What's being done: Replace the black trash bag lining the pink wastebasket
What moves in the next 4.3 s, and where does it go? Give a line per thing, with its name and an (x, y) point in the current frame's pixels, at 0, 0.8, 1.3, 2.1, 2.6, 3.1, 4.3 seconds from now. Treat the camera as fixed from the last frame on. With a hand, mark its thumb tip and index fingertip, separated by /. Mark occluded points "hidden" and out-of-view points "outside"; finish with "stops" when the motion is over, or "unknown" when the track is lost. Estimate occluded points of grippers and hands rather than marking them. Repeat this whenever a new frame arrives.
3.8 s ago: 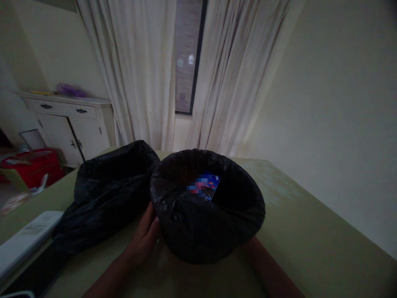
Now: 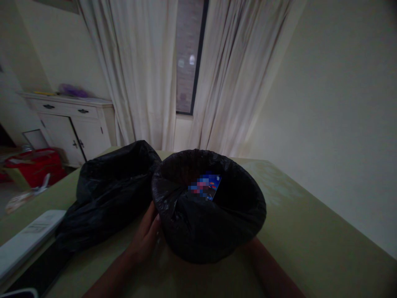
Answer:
black trash bag with rubbish: (209, 207) (199, 204) (201, 201) (206, 207) (215, 205) (200, 173) (218, 233)
left hand: (158, 214)/(162, 199) (155, 208)/(155, 207) unknown

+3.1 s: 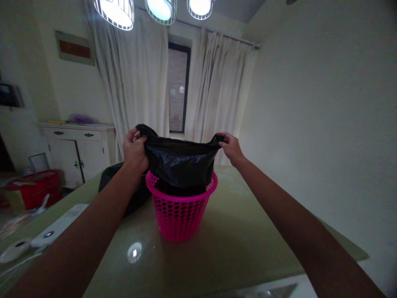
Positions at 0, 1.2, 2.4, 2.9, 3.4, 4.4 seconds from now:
black trash bag with rubbish: (181, 164) (183, 177) (176, 174) (171, 180) stops
left hand: (149, 136)/(139, 129) (180, 154)/(178, 139) (147, 152)/(175, 157) (170, 157)/(176, 159) (159, 151)/(166, 150) (158, 154)/(163, 152)
right hand: (218, 145)/(215, 135) (163, 163)/(166, 161) (185, 148)/(185, 152) (161, 169)/(153, 169) (164, 178)/(159, 164) (169, 157)/(174, 145)

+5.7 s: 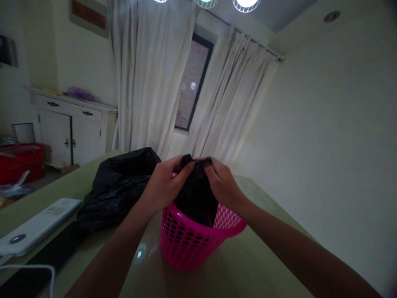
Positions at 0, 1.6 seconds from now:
black trash bag with rubbish: (197, 195) (279, 150)
left hand: (197, 163)/(194, 173) (190, 179)/(191, 187)
right hand: (203, 160)/(198, 170) (305, 129)/(307, 130)

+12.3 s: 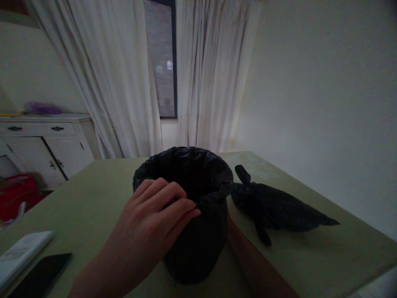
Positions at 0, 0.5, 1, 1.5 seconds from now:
empty black trash bag: (191, 207) (186, 211) (189, 190) (200, 168)
left hand: (195, 211)/(195, 209) (163, 183)/(168, 177) (168, 179)/(163, 138) (200, 138)/(204, 120)

